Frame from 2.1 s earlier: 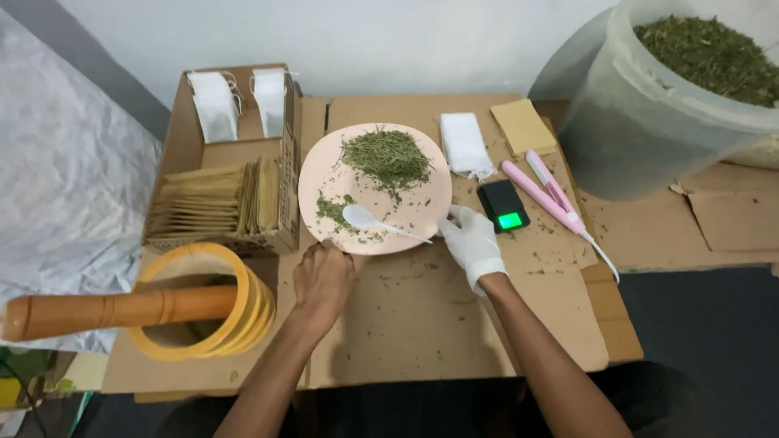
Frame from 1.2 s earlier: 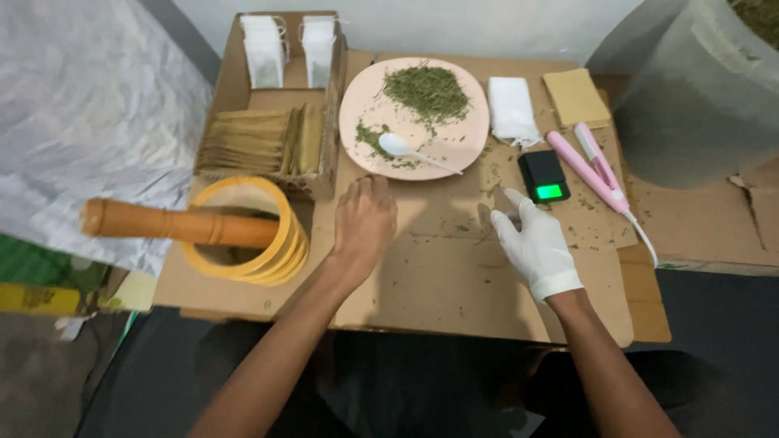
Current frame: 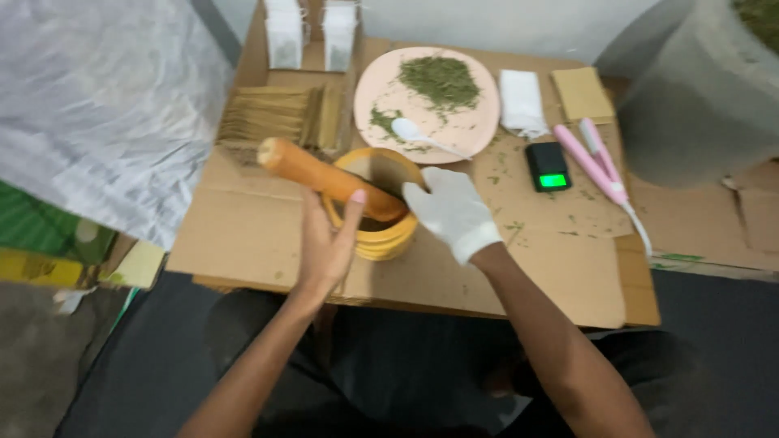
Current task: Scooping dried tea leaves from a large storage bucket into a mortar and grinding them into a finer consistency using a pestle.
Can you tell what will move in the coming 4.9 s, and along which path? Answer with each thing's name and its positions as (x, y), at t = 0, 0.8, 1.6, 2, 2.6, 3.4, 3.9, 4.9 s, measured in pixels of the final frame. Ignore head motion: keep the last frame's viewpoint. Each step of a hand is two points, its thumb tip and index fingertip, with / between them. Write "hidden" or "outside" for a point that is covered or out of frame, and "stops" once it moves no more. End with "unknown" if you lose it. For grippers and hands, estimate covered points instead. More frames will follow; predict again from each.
yellow-orange wooden mortar: (375, 204) (527, 195) (521, 197) (526, 198) (522, 197) (528, 196) (537, 190) (652, 61)
wooden pestle: (333, 180) (522, 156) (414, 115) (362, 189) (361, 167) (377, 144) stops
left hand: (359, 192)/(318, 163) (562, 162)/(521, 136) (430, 137)/(396, 106) (377, 197)/(351, 170) (374, 196)/(365, 164) (561, 146)/(536, 122) (573, 232)/(518, 151) (698, 96)/outside
right hand: (403, 186)/(416, 187) (571, 173)/(565, 178) (586, 192)/(572, 202) (571, 193)/(568, 193) (573, 195)/(568, 195) (584, 205)/(586, 181) (664, 160)/(672, 137) (722, 82)/(719, 94)

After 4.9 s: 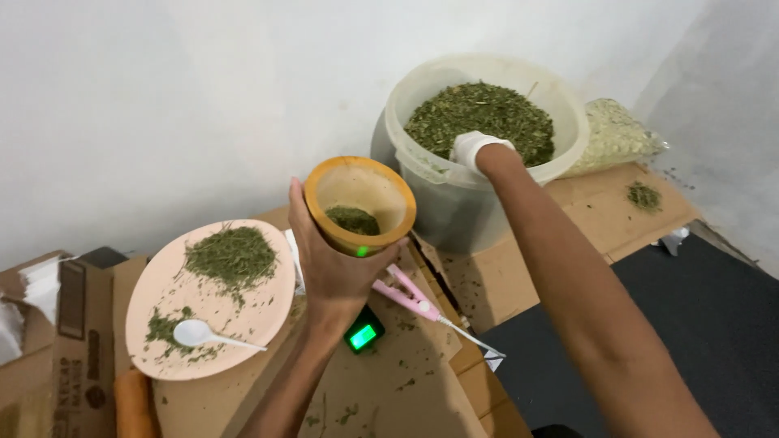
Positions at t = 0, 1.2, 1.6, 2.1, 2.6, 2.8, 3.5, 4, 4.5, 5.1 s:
yellow-orange wooden mortar: (360, 208) (375, 186) (369, 193) (374, 201) (379, 197) (379, 192) (366, 190) (361, 177) (355, 166) (357, 166)
left hand: (403, 238)/(290, 181) (430, 200)/(335, 140) (420, 220)/(324, 158) (425, 227)/(329, 166) (427, 224)/(336, 163) (426, 216)/(337, 156) (417, 222)/(323, 156) (408, 204)/(317, 145) (389, 203)/(306, 137) (393, 211)/(316, 128)
right hand: (456, 162)/(463, 167) (364, 153)/(377, 150) (432, 101)/(433, 105) (439, 181)/(440, 171) (445, 109)/(454, 108) (393, 139)/(401, 135) (432, 155)/(435, 134) (426, 168)/(428, 136) (438, 153)/(444, 139) (416, 123)/(425, 106)

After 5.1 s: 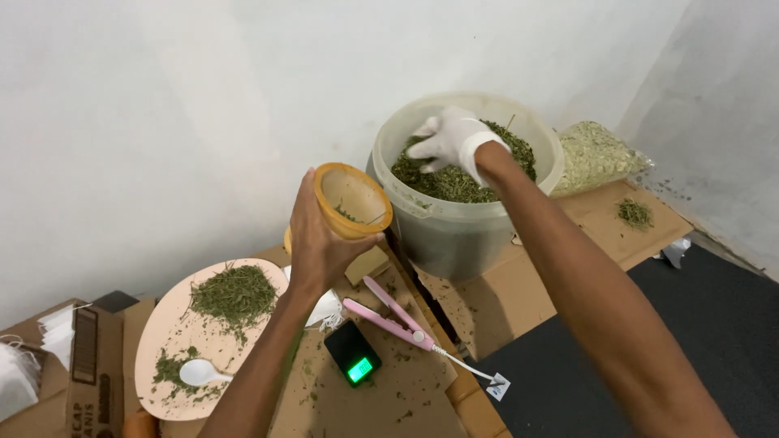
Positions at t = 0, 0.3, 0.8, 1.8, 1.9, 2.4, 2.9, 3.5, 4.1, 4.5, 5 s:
yellow-orange wooden mortar: (349, 204) (353, 208) (357, 209) (362, 205) (360, 207) (362, 205) (358, 206) (362, 205) (347, 233) (356, 262) (357, 266)
left hand: (385, 244)/(309, 173) (391, 237)/(310, 170) (397, 236)/(318, 177) (407, 234)/(324, 175) (408, 230)/(326, 174) (406, 231)/(329, 174) (401, 232)/(321, 176) (406, 230)/(325, 177) (403, 257)/(313, 208) (407, 296)/(312, 232) (407, 302)/(312, 238)
right hand: (401, 162)/(410, 145) (337, 208)/(336, 184) (423, 200)/(430, 195) (388, 160)/(401, 139) (357, 202)/(354, 180) (410, 198)/(419, 196) (415, 193)/(419, 191) (367, 175)/(378, 154) (352, 249)/(358, 239) (360, 278)/(350, 263) (345, 274)/(343, 249)

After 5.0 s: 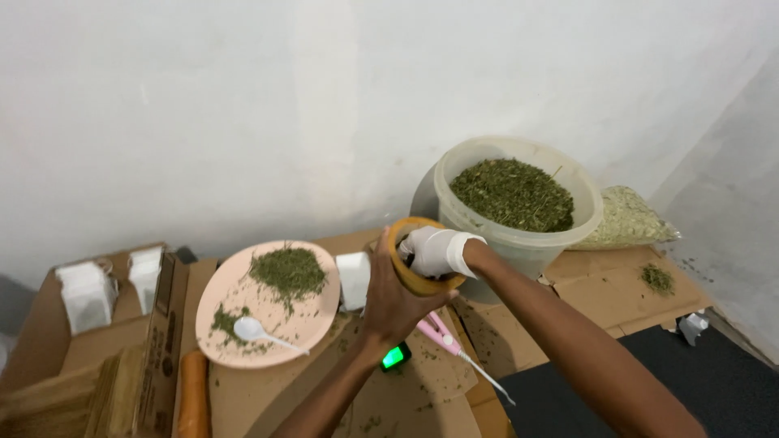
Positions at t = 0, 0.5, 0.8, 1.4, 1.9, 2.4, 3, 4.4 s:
yellow-orange wooden mortar: (421, 260) (417, 252) (418, 248) (423, 254) (421, 254) (417, 253) (330, 268) (444, 244)
left hand: (459, 299)/(387, 230) (458, 286)/(381, 219) (452, 279)/(375, 216) (454, 286)/(382, 220) (451, 285)/(378, 220) (446, 284)/(373, 221) (372, 291)/(316, 240) (472, 274)/(406, 210)
right hand: (403, 268)/(401, 248) (413, 263)/(419, 255) (419, 217)/(418, 227) (409, 240)/(403, 235) (406, 240)/(408, 235) (409, 217)/(401, 220) (385, 207)/(389, 204) (481, 234)/(483, 231)

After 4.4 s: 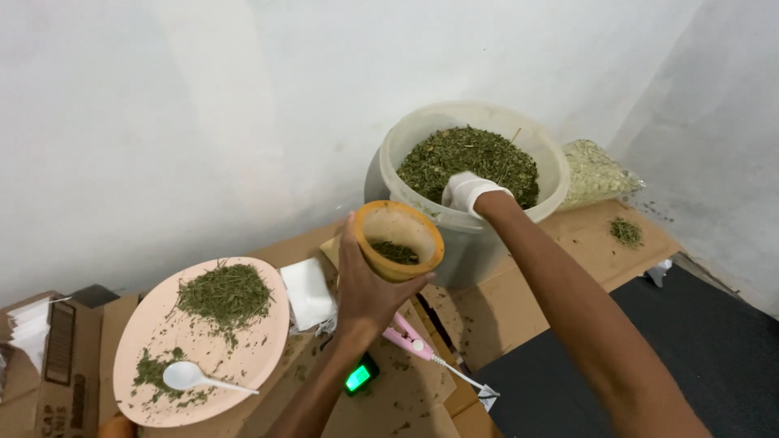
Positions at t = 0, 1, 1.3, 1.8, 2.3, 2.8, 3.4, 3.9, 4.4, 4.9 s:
yellow-orange wooden mortar: (397, 243) (400, 254) (398, 258) (396, 256) (393, 254) (393, 260) outside outside outside outside
wooden pestle: (118, 430) (118, 430) (118, 430) (118, 430) (118, 430) (118, 430) (118, 430) (118, 430) outside (207, 432)
left hand: (433, 275)/(347, 208) (439, 276)/(345, 211) (434, 277)/(341, 217) (435, 277)/(339, 218) (435, 281)/(341, 225) (433, 282)/(343, 227) (348, 430)/(254, 359) outside outside outside
right hand: (444, 213)/(447, 210) (377, 269)/(371, 256) (378, 263)/(377, 249) (386, 198)/(389, 198) (438, 221)/(438, 211) (403, 211)/(404, 189) (309, 371)/(303, 370) outside outside outside/(149, 411)

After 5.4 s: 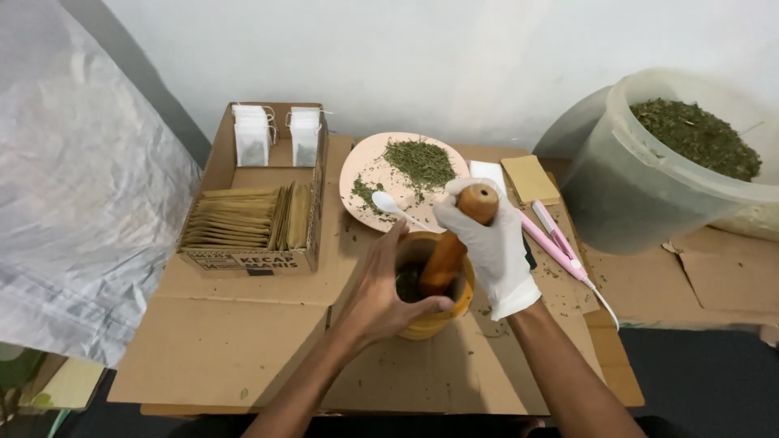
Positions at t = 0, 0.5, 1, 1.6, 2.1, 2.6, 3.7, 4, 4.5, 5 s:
wooden pestle: (455, 243) (449, 242) (427, 250) (457, 263) (467, 240) (440, 248) (452, 249) (447, 256) stops
left hand: (451, 310)/(403, 221) (447, 336)/(416, 222) (442, 331)/(413, 224) stops
right hand: (427, 205)/(448, 182) (458, 198)/(441, 232) (426, 196)/(414, 232) (453, 219)/(445, 232) (461, 180)/(462, 242) (436, 183)/(433, 218) (448, 195)/(440, 229) (460, 194)/(441, 224) (434, 183)/(425, 234) (426, 201)/(427, 243)

